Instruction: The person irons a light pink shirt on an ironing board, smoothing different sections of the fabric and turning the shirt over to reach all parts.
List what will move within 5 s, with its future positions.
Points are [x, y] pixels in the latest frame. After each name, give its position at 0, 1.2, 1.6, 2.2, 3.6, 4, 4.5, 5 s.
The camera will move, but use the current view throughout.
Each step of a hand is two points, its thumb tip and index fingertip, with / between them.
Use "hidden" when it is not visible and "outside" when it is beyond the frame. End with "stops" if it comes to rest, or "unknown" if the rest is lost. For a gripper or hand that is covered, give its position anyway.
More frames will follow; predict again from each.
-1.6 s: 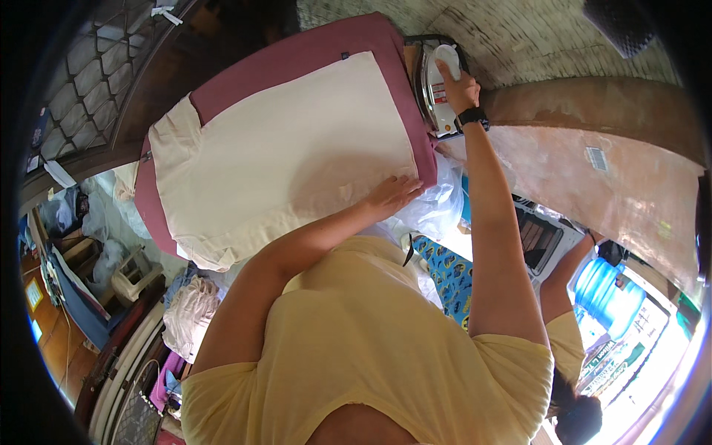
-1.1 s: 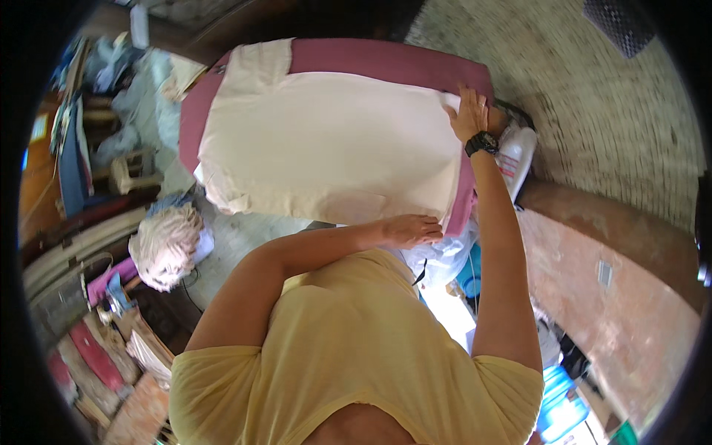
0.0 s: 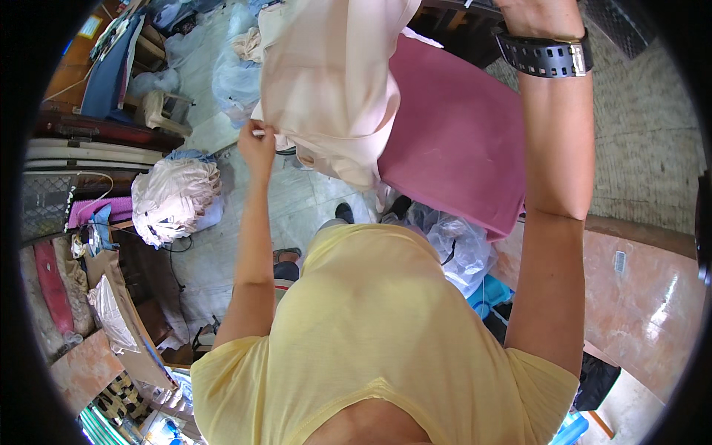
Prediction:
light pink shirt: [328, 83] [484, 88] [500, 50] [424, 168] [418, 137] [427, 142] [435, 156] [440, 150]

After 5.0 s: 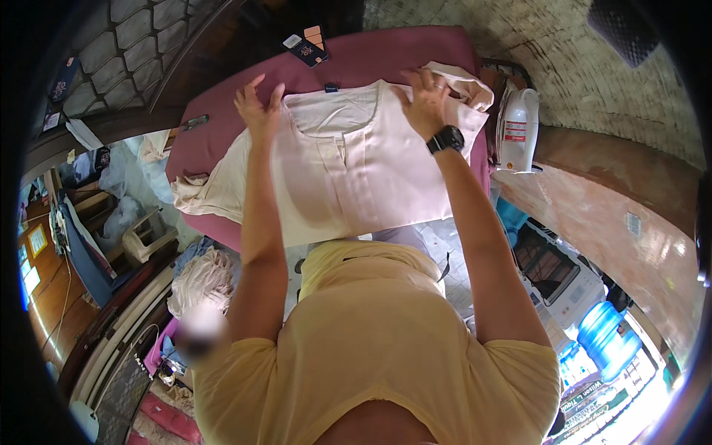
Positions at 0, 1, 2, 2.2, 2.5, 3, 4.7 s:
light pink shirt: [350, 167] [349, 164] [349, 164] [349, 164] [349, 164] [341, 169] [325, 177]
white clothes iron: [516, 129] [516, 129] [527, 134] [507, 139] [392, 117] [378, 93] [369, 162]
left hand: [286, 84]/[278, 79] [347, 80]/[348, 70] [390, 110]/[392, 86] [344, 78]/[345, 65] [279, 96]/[272, 88] [289, 103]/[278, 101] [320, 121]/[318, 114]
right hand: [400, 88]/[408, 76] [404, 104]/[410, 93] [528, 99]/[542, 105] [497, 103]/[523, 90] [375, 100]/[407, 80] [357, 75]/[390, 60] [350, 147]/[377, 119]

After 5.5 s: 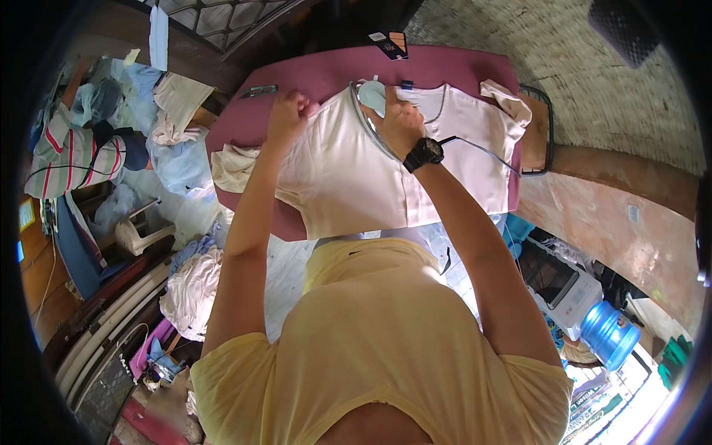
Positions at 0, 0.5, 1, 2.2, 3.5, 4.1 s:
light pink shirt: [373, 167] [369, 173] [368, 179] [375, 175] [400, 161] [400, 161]
white clothes iron: [379, 120] [351, 115] [338, 130] [384, 137] [455, 100] [450, 97]
clothing hang tags: [389, 44] [389, 44] [389, 44] [389, 44] [392, 61] [382, 134]
left hand: [315, 101]/[306, 100] [310, 117]/[300, 116] [307, 112]/[302, 113] [356, 82]/[352, 78] [398, 69]/[391, 52] [357, 79]/[349, 68]
right hand: [361, 108]/[385, 87] [333, 105]/[357, 82] [317, 110]/[347, 95] [371, 125]/[397, 109] [445, 86]/[467, 76] [443, 96]/[445, 69]

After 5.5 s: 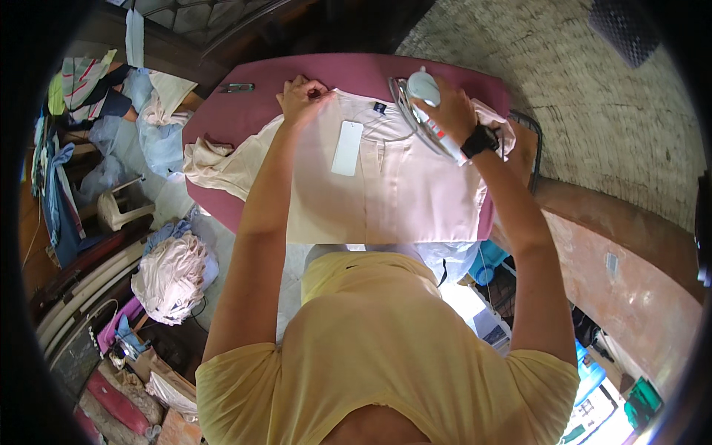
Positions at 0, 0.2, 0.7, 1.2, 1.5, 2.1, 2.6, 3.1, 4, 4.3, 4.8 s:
light pink shirt: [362, 178] [365, 178] [368, 174] [364, 174] [361, 169] [361, 169] [361, 169] [358, 169] [318, 164] [330, 159] [324, 174]
white clothes iron: [428, 115] [432, 115] [431, 134] [423, 184] [420, 173] [427, 172] [490, 200] [522, 170] [530, 178] stops
left hand: [333, 96]/[324, 93] [333, 96]/[323, 93] [365, 89]/[362, 81] [395, 103]/[390, 97] [371, 87]/[370, 81] [358, 155]/[348, 126] [404, 93]/[405, 79] [251, 133]/[245, 120] [156, 174]/[151, 174] [238, 116]/[237, 104] [345, 104]/[340, 99]
right hand: [410, 97]/[429, 79] [420, 100]/[447, 87] [419, 115]/[449, 106] [416, 173]/[443, 166] [410, 158]/[435, 151] [416, 161]/[439, 152] [490, 176]/[510, 176] [525, 142]/[545, 148] [353, 94]/[352, 86] [487, 124]/[499, 111] [485, 124]/[504, 118]

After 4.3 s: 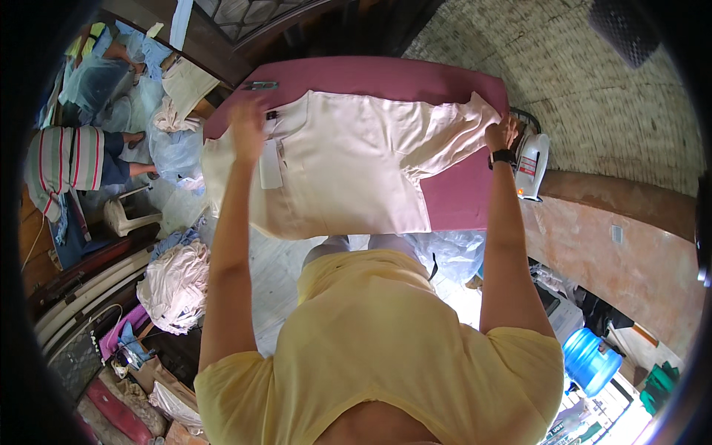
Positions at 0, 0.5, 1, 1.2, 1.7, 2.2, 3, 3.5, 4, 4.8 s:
light pink shirt: [339, 161] [336, 174] [339, 167] [326, 161] [333, 155] [349, 158] [364, 164] [365, 147] [358, 151] [345, 158]
white clothes iron: [530, 166] [530, 166] [530, 166] [530, 166] [530, 166] [530, 166] [530, 166] [530, 166] [526, 165] [432, 121]
left hand: [258, 112]/[257, 101] [357, 104]/[353, 99] [360, 103]/[362, 91] [396, 183]/[407, 177] [405, 205]/[401, 202] [360, 109]/[358, 93] [397, 94]/[400, 85] [408, 181]/[424, 161] [431, 151]/[435, 136] [364, 92]/[355, 84]
right hand: [486, 120]/[496, 107] [484, 120]/[501, 114] [485, 110]/[500, 108] [482, 119]/[492, 111] [494, 122]/[503, 112] [485, 125]/[500, 115] [484, 142]/[495, 137] [489, 145]/[491, 132] [532, 145]/[537, 152] [409, 114]/[426, 100]

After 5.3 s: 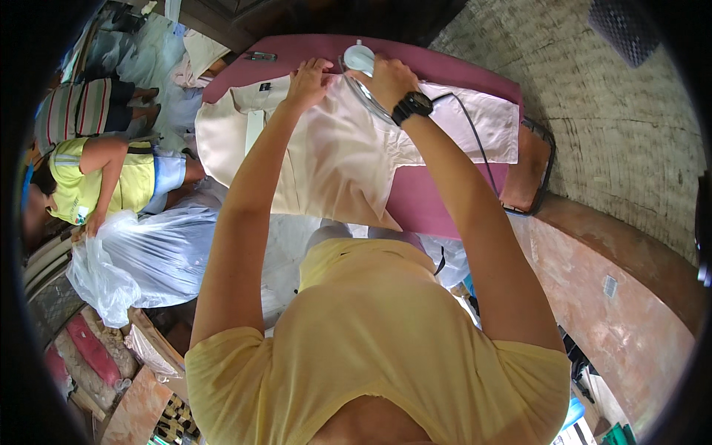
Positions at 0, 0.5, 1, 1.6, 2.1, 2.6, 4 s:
light pink shirt: [328, 150] [330, 140] [331, 142] [356, 130] [356, 130] [356, 130] [343, 140]
white clothes iron: [370, 85] [435, 165] [380, 109] [417, 160] [471, 118] [493, 131] [427, 135]
left hand: [333, 75]/[328, 66] [334, 67]/[329, 65] [384, 178]/[378, 168] [352, 120]/[354, 114] [407, 115]/[420, 109] [414, 121]/[421, 107] [330, 67]/[328, 63]
right hand: [351, 76]/[381, 70] [424, 176]/[438, 149] [370, 88]/[384, 94] [391, 164]/[409, 161] [468, 91]/[465, 111] [501, 108]/[494, 126] [368, 116]/[390, 106]

